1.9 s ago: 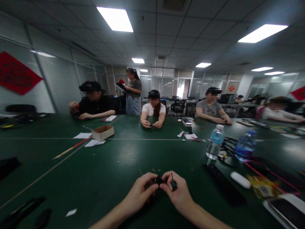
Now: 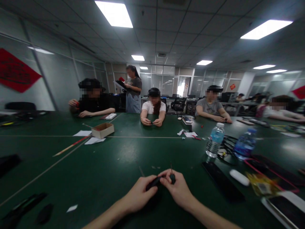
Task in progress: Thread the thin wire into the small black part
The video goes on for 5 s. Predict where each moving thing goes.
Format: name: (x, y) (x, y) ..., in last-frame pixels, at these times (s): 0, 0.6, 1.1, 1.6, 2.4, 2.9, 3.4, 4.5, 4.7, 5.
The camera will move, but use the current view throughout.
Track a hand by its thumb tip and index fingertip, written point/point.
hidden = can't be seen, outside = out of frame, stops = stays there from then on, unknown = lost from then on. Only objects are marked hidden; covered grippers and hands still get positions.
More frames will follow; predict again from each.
small dark-handled screwdriver: (172, 176) (172, 176) (173, 174) (163, 172) (161, 180) (161, 183) (159, 180) (162, 153) (158, 147) (159, 150)
small black device body: (153, 183) (153, 181) (148, 168) (148, 170) (149, 173) (149, 175) (147, 172) (144, 172) (142, 173) (142, 174)
left hand: (157, 188)/(163, 179) (159, 183)/(162, 183) (150, 170)/(152, 169) (149, 171)/(152, 166) (150, 173)/(153, 167) (150, 174)/(154, 171) (148, 169)/(151, 169) (150, 173)/(149, 173) (150, 174)/(149, 176) (150, 176)/(149, 177)
right hand: (163, 179)/(171, 183) (163, 181)/(171, 185) (166, 175)/(168, 179) (170, 179)/(164, 173) (168, 186)/(163, 181) (168, 189)/(162, 182) (164, 187)/(159, 179) (159, 157)/(163, 157) (155, 154)/(159, 151) (157, 158)/(159, 157)

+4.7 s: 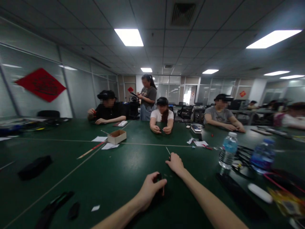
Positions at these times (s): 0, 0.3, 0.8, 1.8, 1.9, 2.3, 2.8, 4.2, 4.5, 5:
small dark-handled screwdriver: (170, 155) (171, 157) (184, 175) (184, 179) (184, 179) (184, 178) (184, 178) (184, 178) (184, 182) (181, 201)
small black device body: (159, 179) (159, 180) (166, 185) (168, 183) (169, 184) (169, 184) (170, 183) (169, 183) (169, 184) (168, 189)
small black cover piece: (171, 163) (172, 163) (174, 183) (173, 183) (173, 183) (173, 182) (173, 182) (173, 182) (172, 185) hidden
left hand: (167, 180)/(165, 182) (167, 182)/(166, 183) (174, 196)/(171, 187) (171, 190)/(172, 178) (171, 190)/(172, 179) (171, 189)/(171, 181) (170, 188)/(172, 180) (170, 184)/(172, 183) (168, 182)/(171, 179) (169, 183)/(173, 187)
right hand: (168, 162)/(171, 159) (170, 165)/(172, 165) (176, 184)/(178, 183) (176, 186)/(178, 185) (176, 187)/(177, 184) (176, 185)/(177, 183) (175, 185)/(179, 185) (176, 184)/(182, 186) (177, 188)/(184, 189) (177, 198)/(178, 202)

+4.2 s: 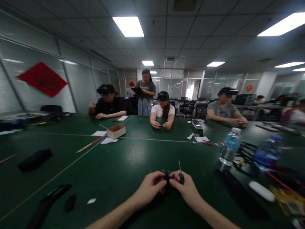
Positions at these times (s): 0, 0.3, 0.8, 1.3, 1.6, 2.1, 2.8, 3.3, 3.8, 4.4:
small dark-handled screwdriver: (181, 175) (181, 179) (176, 198) (175, 197) (176, 191) (177, 185) (176, 174) (174, 181) (170, 181) (171, 181)
small black device body: (165, 179) (165, 180) (164, 185) (163, 190) (163, 186) (165, 177) (158, 173) (159, 171) (160, 174) (158, 172)
left hand: (166, 181)/(168, 179) (164, 178)/(167, 175) (165, 179)/(169, 183) (166, 181)/(167, 193) (170, 188)/(172, 190) (168, 183)/(170, 183) (158, 169)/(162, 168) (158, 169)/(161, 163) (161, 174)/(165, 169) (158, 170)/(162, 168)
right hand: (173, 180)/(179, 183) (173, 185)/(181, 186) (173, 194)/(173, 199) (171, 193)/(171, 197) (172, 191)/(173, 193) (171, 186)/(176, 191) (179, 181)/(175, 177) (179, 186)/(173, 181) (178, 189)/(171, 182) (177, 189)/(170, 180)

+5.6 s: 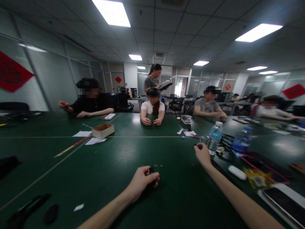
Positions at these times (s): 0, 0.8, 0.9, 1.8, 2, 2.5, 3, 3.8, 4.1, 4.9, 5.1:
small dark-handled screwdriver: (200, 144) (184, 158) (180, 174) (179, 178) (182, 175) (178, 173) (177, 175) (180, 176) (180, 184) (184, 200) (185, 199)
small black device body: (152, 172) (147, 172) (149, 172) (150, 175) (150, 174) (150, 172) (147, 170) (160, 185) (169, 195) (171, 212) (175, 217)
left hand: (158, 173)/(157, 175) (155, 174)/(155, 174) (156, 175)/(155, 175) (159, 176)/(157, 178) (159, 176)/(157, 178) (158, 174)/(157, 175) (154, 173)/(154, 173) (166, 197)/(163, 185) (175, 203)/(170, 192) (179, 221)/(175, 203) (183, 228)/(180, 209)
right hand: (195, 145)/(196, 145) (184, 161)/(183, 160) (180, 175)/(178, 173) (179, 181)/(176, 172) (180, 178)/(177, 170) (179, 176)/(176, 169) (177, 177)/(176, 172) (177, 186)/(175, 181) (177, 197)/(175, 189) (178, 219)/(179, 204) (179, 217)/(179, 205)

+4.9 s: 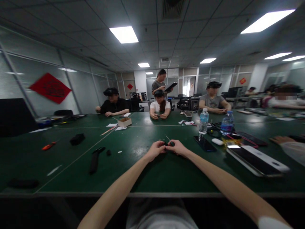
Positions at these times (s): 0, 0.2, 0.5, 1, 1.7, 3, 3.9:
small dark-handled screwdriver: (171, 142) (171, 141) (171, 141) (171, 141) (170, 144) (169, 148) (179, 137)
left hand: (167, 146)/(166, 143) (167, 147)/(168, 144) (168, 148)/(167, 143) (165, 150)/(167, 144) (162, 143)/(162, 141) stops
right hand: (166, 147)/(169, 146) (167, 146)/(169, 146) (167, 144)/(168, 144) (167, 145)/(168, 145) (171, 146)/(170, 144) (169, 148)/(170, 152) (177, 139)/(178, 141)

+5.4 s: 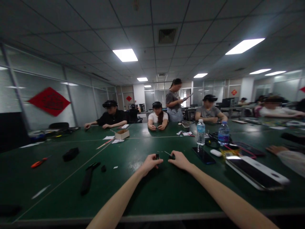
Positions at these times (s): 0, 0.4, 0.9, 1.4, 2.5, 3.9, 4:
small black cover piece: (170, 158) (166, 156) (163, 156) (163, 158) hidden hidden hidden
right hand: (170, 160)/(172, 157) (166, 159)/(167, 155) (165, 158)/(165, 157) (165, 160)/(166, 159) (164, 160)/(166, 159) (164, 163)/(161, 160) (164, 164)/(161, 160)

